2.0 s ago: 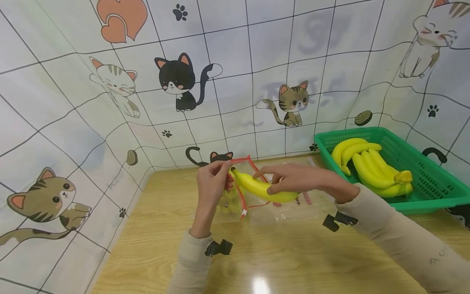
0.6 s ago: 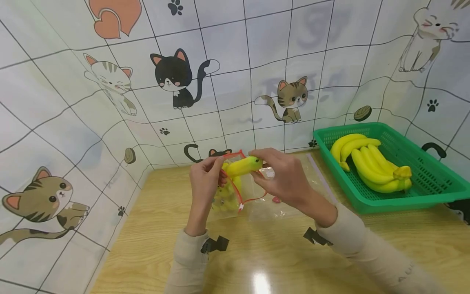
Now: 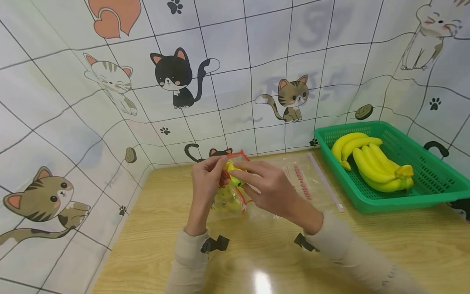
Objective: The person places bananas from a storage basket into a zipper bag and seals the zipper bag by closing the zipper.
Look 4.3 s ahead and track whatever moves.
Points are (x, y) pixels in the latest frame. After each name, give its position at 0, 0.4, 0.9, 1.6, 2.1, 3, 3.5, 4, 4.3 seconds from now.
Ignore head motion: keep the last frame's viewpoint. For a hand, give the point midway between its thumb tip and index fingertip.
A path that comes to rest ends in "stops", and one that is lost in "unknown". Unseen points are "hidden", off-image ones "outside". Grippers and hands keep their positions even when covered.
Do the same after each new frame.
cartoon-printed bag with red zipper: (231, 190) (230, 192) (230, 192) (238, 185) (232, 187) (267, 182) (271, 183) (270, 186) (272, 187)
left hand: (231, 158) (234, 158) (233, 158) (229, 155) (218, 151) (240, 167) (259, 166) (297, 145) (300, 148)
right hand: (239, 179) (239, 178) (238, 184) (239, 222) (248, 195) (278, 141) (298, 146) (300, 146) (304, 147)

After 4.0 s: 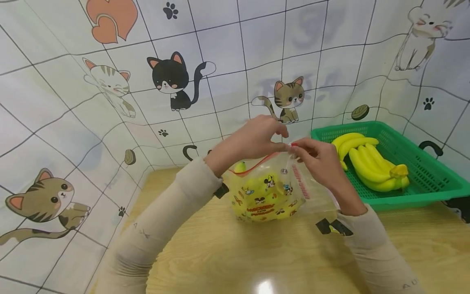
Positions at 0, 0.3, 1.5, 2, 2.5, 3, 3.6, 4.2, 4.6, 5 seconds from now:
left hand: (290, 145) (293, 149) (282, 153) (288, 153) (278, 155) (271, 155) (261, 154) (252, 155) (248, 155) (246, 154)
right hand: (294, 147) (298, 148) (299, 148) (294, 149) (297, 148) (301, 148) (305, 148) stops

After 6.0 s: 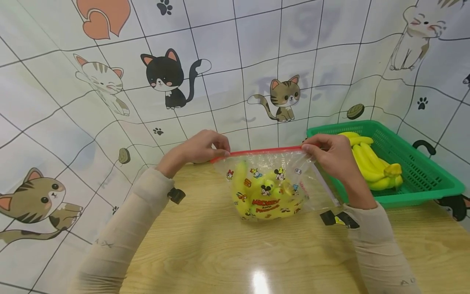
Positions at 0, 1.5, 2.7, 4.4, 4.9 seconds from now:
cartoon-printed bag with red zipper: (267, 185) (268, 184) (212, 168) (180, 192) (180, 193)
left hand: (230, 155) (256, 195) (196, 174) unknown

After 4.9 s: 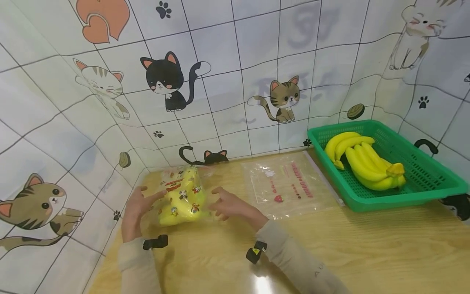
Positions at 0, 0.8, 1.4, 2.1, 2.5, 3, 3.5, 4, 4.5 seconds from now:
clear bag with pink zipper: (289, 185) (289, 185) (281, 185) (277, 186) (266, 181) (260, 183) (272, 181) (270, 190) (266, 189)
left hand: (158, 188) (286, 180) (328, 184) (313, 185) (301, 180) (288, 180) (270, 189) (265, 187) (257, 180)
right hand: (213, 198) (295, 160) (324, 149) (325, 150) (316, 156) (291, 168) (290, 172) (278, 180) (284, 183)

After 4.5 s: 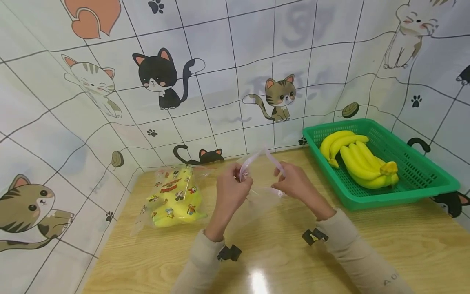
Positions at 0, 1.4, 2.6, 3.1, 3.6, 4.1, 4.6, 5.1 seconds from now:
clear bag with pink zipper: (259, 186) (257, 190) (255, 190) (255, 190) (253, 190) (252, 189) (250, 194) (248, 197)
large banana bunch: (366, 164) (366, 164) hidden hidden (365, 143) (317, 145) (280, 162) (271, 176)
left hand: (250, 178) (246, 169) (243, 169) (244, 169) (241, 168) stops

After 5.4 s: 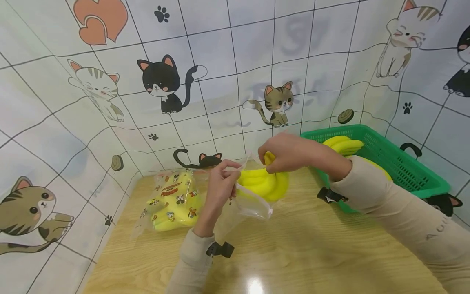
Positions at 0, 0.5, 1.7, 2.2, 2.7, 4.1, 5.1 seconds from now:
clear bag with pink zipper: (249, 198) (246, 197) (240, 193) (240, 193) (240, 192) stops
large banana bunch: (264, 182) (252, 184) (230, 205) stops
left hand: (244, 170) (242, 168) (235, 164) (232, 163) (233, 163) stops
right hand: (270, 168) (254, 173) (241, 196) unknown

